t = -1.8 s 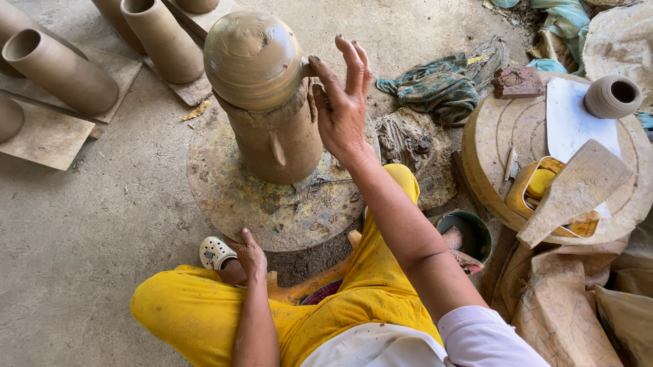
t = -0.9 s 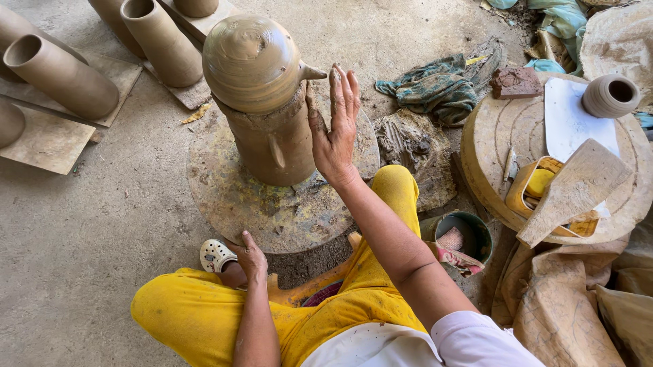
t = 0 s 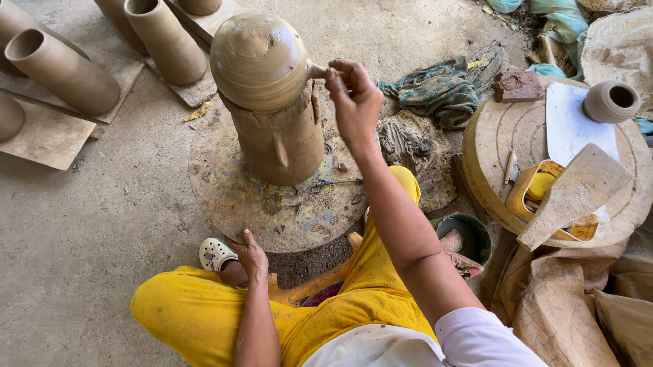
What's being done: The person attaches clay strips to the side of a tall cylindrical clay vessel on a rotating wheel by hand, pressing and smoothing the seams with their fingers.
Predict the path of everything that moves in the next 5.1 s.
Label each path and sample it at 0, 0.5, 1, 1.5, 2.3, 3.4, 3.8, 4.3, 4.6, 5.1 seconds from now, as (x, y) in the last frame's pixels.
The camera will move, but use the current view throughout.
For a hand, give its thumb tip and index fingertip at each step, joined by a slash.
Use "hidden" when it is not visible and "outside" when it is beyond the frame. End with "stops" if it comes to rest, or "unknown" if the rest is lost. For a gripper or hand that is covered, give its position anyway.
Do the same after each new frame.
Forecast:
left hand: (246, 230)/(223, 234) (245, 230)/(222, 235) (245, 229)/(222, 234) (245, 229)/(222, 234) (245, 230)/(221, 234) (246, 230)/(223, 234) (245, 229)/(223, 234) (245, 230)/(223, 233) (243, 229)/(222, 232) (228, 230)/(221, 230)
right hand: (330, 72)/(330, 68) (335, 64)/(338, 70) (330, 65)/(330, 67) (330, 82)/(330, 64) (332, 78)/(332, 69) (298, 123)/(310, 76) (313, 117)/(317, 88) (289, 116)/(303, 82) (291, 120)/(313, 83) (353, 113)/(353, 103)

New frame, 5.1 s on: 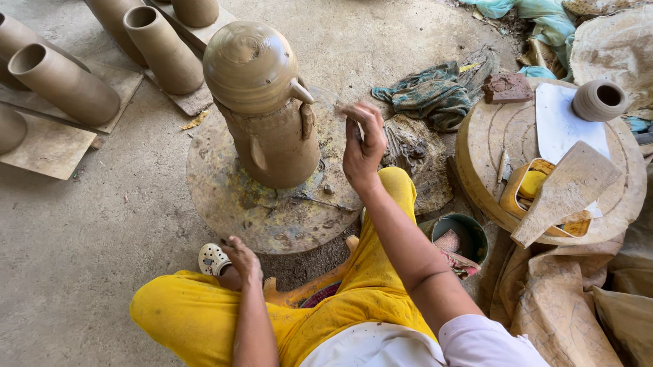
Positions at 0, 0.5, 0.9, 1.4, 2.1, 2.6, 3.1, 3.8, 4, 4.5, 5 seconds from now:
left hand: (228, 237)/(222, 237) (231, 238)/(222, 238) (230, 233)/(222, 233) (232, 232)/(221, 235) (235, 233)/(222, 237) (237, 234)/(223, 239) (237, 234)/(223, 240) (238, 234)/(223, 239) (238, 234)/(224, 240) (248, 236)/(237, 242) (240, 246)/(240, 247)
right hand: (346, 118)/(345, 109) (300, 126)/(290, 93) (289, 140)/(283, 91) (286, 137)/(262, 104) (265, 125)/(256, 120) (268, 131)/(250, 124) (273, 133)/(249, 125) (269, 136)/(247, 127) (270, 139)/(250, 125) (271, 155)/(279, 114) (261, 150)/(287, 103)

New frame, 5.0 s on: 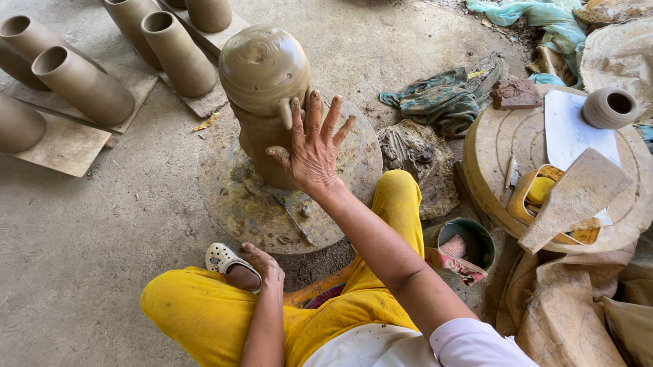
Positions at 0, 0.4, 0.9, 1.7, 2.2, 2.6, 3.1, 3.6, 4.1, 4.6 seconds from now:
right hand: (267, 147)/(294, 101) (261, 147)/(294, 102) (265, 144)/(306, 101) (275, 143)/(305, 105) (276, 142)/(292, 98) (338, 90)/(345, 69) (324, 81)/(323, 69) (316, 76)/(319, 68) (336, 74)/(337, 71) (324, 77)/(323, 71)

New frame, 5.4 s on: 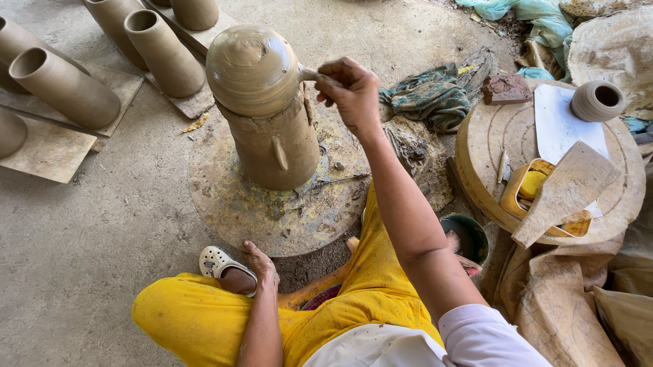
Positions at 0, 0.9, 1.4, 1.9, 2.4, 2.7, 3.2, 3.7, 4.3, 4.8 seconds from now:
right hand: (320, 77)/(319, 71) (329, 72)/(326, 71) (342, 73)/(343, 74) (325, 82)/(326, 74) (336, 96)/(339, 75) (324, 112)/(326, 78) (320, 93)/(330, 69) (322, 85)/(323, 74) (312, 108)/(306, 81) (294, 130)/(303, 93)

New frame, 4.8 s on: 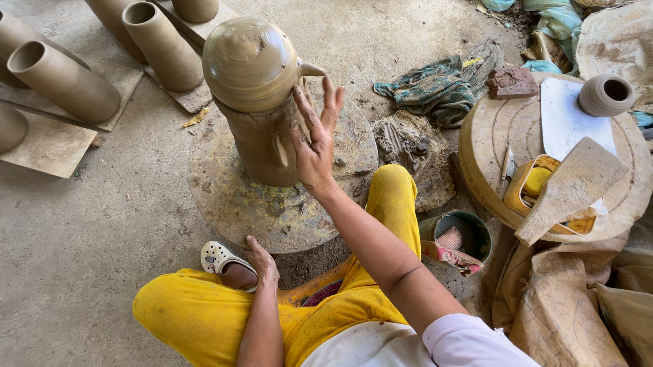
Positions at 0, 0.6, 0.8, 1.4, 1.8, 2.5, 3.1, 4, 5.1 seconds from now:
round pottery wheel: (282, 201) (283, 202) (281, 201) (279, 199) (208, 185) (272, 192) (282, 204) stops
tall domed clay vessel: (262, 110) (265, 110) (264, 110) (268, 106) (170, 112) (214, 98) (239, 117) (257, 113) (265, 120)
left hand: (248, 235)/(244, 238) (247, 235)/(244, 238) (239, 233)/(238, 236) (233, 236)/(232, 238) (174, 253)/(171, 262) (221, 223)/(212, 231) (219, 225)/(217, 232) (224, 228)/(223, 235) (228, 232)/(226, 237)
right hand: (291, 124)/(299, 86) (262, 150)/(278, 98) (287, 149)/(296, 110) (361, 158)/(366, 153) (433, 162)/(437, 157) (427, 218)/(430, 219) (439, 235)/(443, 237) (442, 190)/(445, 173) (305, 140)/(311, 63)

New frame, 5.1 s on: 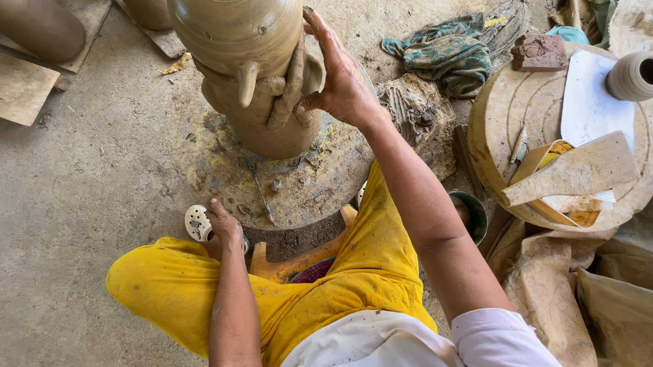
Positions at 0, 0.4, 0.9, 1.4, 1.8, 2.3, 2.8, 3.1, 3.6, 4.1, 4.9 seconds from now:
tall domed clay vessel: (255, 73) (255, 75) (251, 74) (246, 71) (245, 70) (246, 70) (244, 73) (245, 73) (243, 72) stops
right hand: (298, 109)/(309, 10) (305, 119)/(324, 33) (305, 123)/(334, 49) (309, 128)/(330, 52) (301, 119)/(326, 35) (296, 104)/outside (295, 98)/outside (296, 102)/outside (301, 120)/(337, 29) (291, 108)/(336, 15) (296, 128)/(304, 88)

